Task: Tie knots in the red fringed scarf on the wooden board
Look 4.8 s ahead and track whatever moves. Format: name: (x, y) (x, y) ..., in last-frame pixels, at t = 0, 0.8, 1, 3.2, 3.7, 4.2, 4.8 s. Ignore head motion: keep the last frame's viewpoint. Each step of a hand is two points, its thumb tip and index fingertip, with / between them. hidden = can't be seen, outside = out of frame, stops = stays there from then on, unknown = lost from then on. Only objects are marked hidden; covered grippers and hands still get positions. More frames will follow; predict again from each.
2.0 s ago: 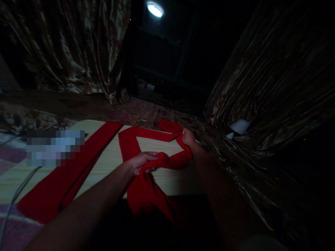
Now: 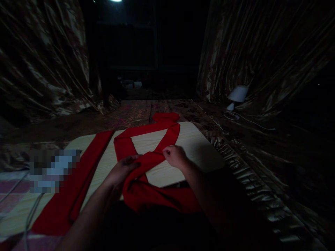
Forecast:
red fringed scarf: (152, 159) (145, 166) (151, 163) (141, 149) (139, 140) (146, 150) (149, 151)
left hand: (143, 164)/(142, 156) (143, 162)/(142, 164) (143, 164)/(141, 166) (132, 162)/(130, 164) (133, 164)/(131, 164) (137, 164)/(141, 163) (130, 168)/(131, 167)
right hand: (165, 152)/(163, 154) (144, 151)/(140, 154) (141, 153)/(146, 156) (139, 132)/(137, 134) (138, 127)/(137, 127) (152, 145)/(151, 143) (160, 151)/(153, 144)

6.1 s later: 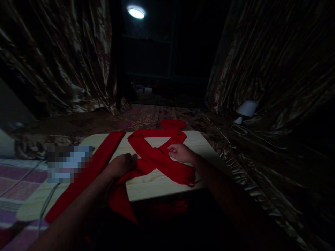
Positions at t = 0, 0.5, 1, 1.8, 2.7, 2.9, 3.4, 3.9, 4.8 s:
left hand: (136, 164)/(132, 165) (139, 160)/(134, 164) (136, 148)/(132, 152) (135, 137)/(136, 134) (138, 138)/(136, 136) (150, 148)/(151, 139) (148, 154)/(148, 144) (150, 157)/(148, 145) (150, 157)/(148, 145)
right hand: (168, 154)/(166, 150) (161, 167)/(158, 156) (172, 143)/(171, 144) (184, 133)/(180, 131) (182, 134)/(182, 135) (174, 142)/(175, 137) (157, 167)/(157, 157) (119, 235)/(107, 216) (132, 238)/(132, 223)

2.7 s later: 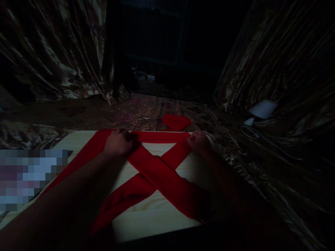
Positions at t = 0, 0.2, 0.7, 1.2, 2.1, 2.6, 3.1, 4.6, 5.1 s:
red fringed scarf: (154, 169) (157, 170) (154, 169) (156, 170) (157, 173) (153, 177) (162, 166) (164, 168) (166, 167)
left hand: (134, 141)/(131, 137) (148, 156)/(150, 143) (145, 164)/(146, 150) (147, 169)/(145, 151) (147, 170)/(146, 151) (145, 171)/(146, 151) (139, 161)/(146, 158) (153, 172)/(153, 173) (153, 171)/(154, 172)
right hand: (189, 139)/(189, 139) (179, 149)/(180, 141) (156, 188)/(156, 171) outside outside (161, 222)/(153, 185) unknown

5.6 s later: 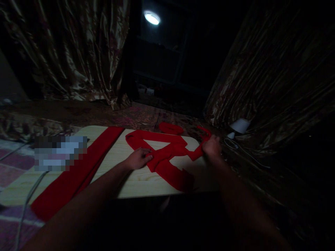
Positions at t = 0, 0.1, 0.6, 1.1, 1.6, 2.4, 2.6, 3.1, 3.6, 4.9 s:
left hand: (153, 156)/(153, 158) (153, 156)/(153, 158) (152, 154)/(152, 159) (153, 155)/(151, 160) (154, 156)/(147, 161) (155, 163)/(159, 153) (155, 164)/(159, 153) (155, 163)/(159, 152) (155, 162)/(159, 153) (163, 157)/(164, 164)
right hand: (202, 140)/(204, 137) (193, 144)/(193, 140) (182, 144)/(179, 144) (183, 149)/(180, 148) (183, 156)/(176, 147) (184, 158)/(179, 155) (184, 159)/(179, 155) (185, 156)/(182, 156) (186, 164)/(184, 164) (182, 168)/(181, 159)

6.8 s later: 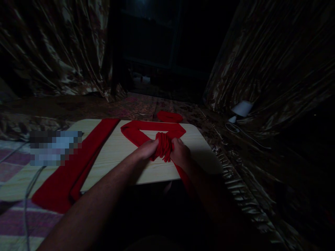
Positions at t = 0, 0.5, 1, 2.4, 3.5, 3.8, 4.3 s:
red fringed scarf: (164, 143) (164, 145) (169, 147) (163, 144) (148, 143) (155, 141) (159, 141)
left hand: (163, 136)/(162, 150) (151, 162)/(164, 154) (155, 158)/(164, 145) (154, 149)/(157, 145) (148, 148)/(142, 136) (166, 161)/(163, 157) (179, 157)/(178, 156)

